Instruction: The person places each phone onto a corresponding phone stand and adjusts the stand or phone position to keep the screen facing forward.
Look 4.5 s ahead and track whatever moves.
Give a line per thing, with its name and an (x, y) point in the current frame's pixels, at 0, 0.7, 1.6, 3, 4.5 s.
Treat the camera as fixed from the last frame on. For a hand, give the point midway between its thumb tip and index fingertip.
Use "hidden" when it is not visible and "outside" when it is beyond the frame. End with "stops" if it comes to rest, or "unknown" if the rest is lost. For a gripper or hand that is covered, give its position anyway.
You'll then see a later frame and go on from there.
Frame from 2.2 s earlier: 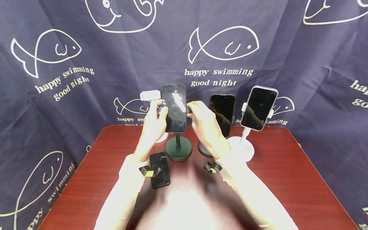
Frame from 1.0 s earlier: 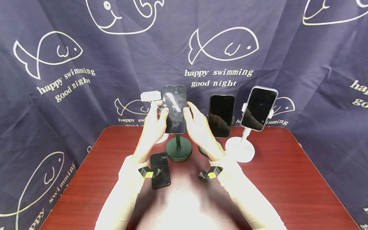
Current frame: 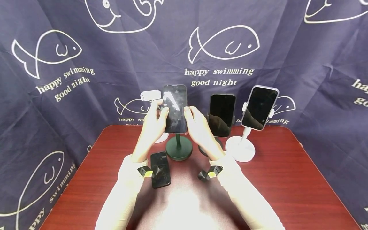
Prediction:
left hand: (169, 105) (169, 105) (170, 106) (167, 111) (146, 102)
right hand: (188, 107) (187, 108) (187, 110) (185, 125) (158, 147)

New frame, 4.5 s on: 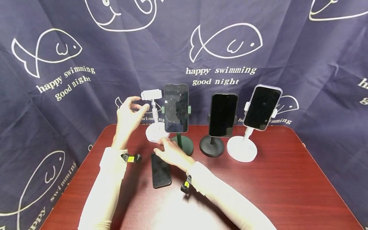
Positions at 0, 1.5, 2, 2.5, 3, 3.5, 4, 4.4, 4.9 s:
white phone stand: (155, 116) (155, 116) (152, 117) (146, 122) (144, 126) (141, 128) (140, 133) (140, 136) (140, 136)
left hand: (147, 101) (148, 93) (147, 96) (141, 100) (138, 104) (135, 106) (133, 111) (132, 114) (132, 116)
right hand: (159, 147) (165, 142) (163, 144) unknown

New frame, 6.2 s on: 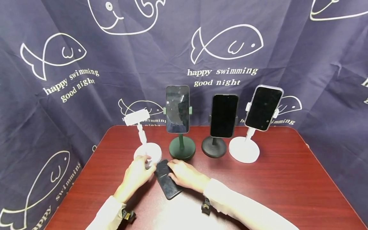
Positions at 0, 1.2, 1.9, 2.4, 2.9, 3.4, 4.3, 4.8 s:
black phone: (168, 180) (176, 177) (180, 176) (182, 176) (182, 172) (177, 177) (195, 160) hidden
left hand: (155, 162) (168, 163) (168, 164) (167, 165) (167, 162) (170, 160) (178, 157) unknown
right hand: (171, 171) (179, 188) (179, 188) (180, 189) (181, 189) (182, 192) (180, 183) (183, 172)

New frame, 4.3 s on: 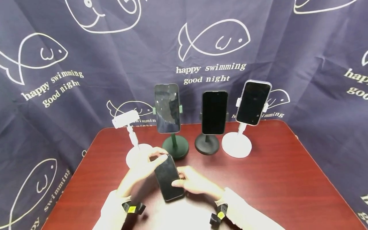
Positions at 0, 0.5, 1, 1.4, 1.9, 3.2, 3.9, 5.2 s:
black phone: (169, 178) (170, 165) (176, 156) (180, 152) (185, 149) (182, 142) (181, 140) (190, 144)
right hand: (173, 183) (176, 172) (182, 165) (186, 161) (191, 158) (192, 160) (194, 158) unknown

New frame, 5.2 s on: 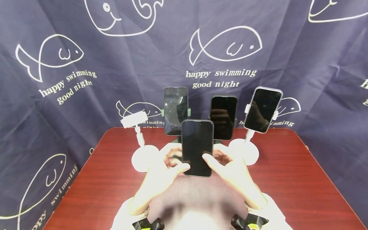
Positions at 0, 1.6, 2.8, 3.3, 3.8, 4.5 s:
black phone: (197, 148) (183, 138) (149, 137) (142, 131) (140, 125) (136, 121)
left hand: (192, 158) (167, 145) (126, 130) (118, 126) (121, 122) (128, 119)

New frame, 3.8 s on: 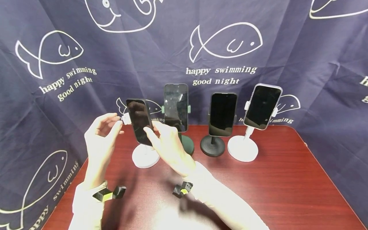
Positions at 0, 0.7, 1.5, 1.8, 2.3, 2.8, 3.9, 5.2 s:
black phone: (140, 122) (137, 118) (133, 116) stops
left hand: (122, 119) (129, 116) (133, 115) (132, 116) (129, 118) stops
right hand: (150, 131) (146, 124) (142, 122) (141, 119) (139, 115) (142, 117) (145, 120) (148, 123)

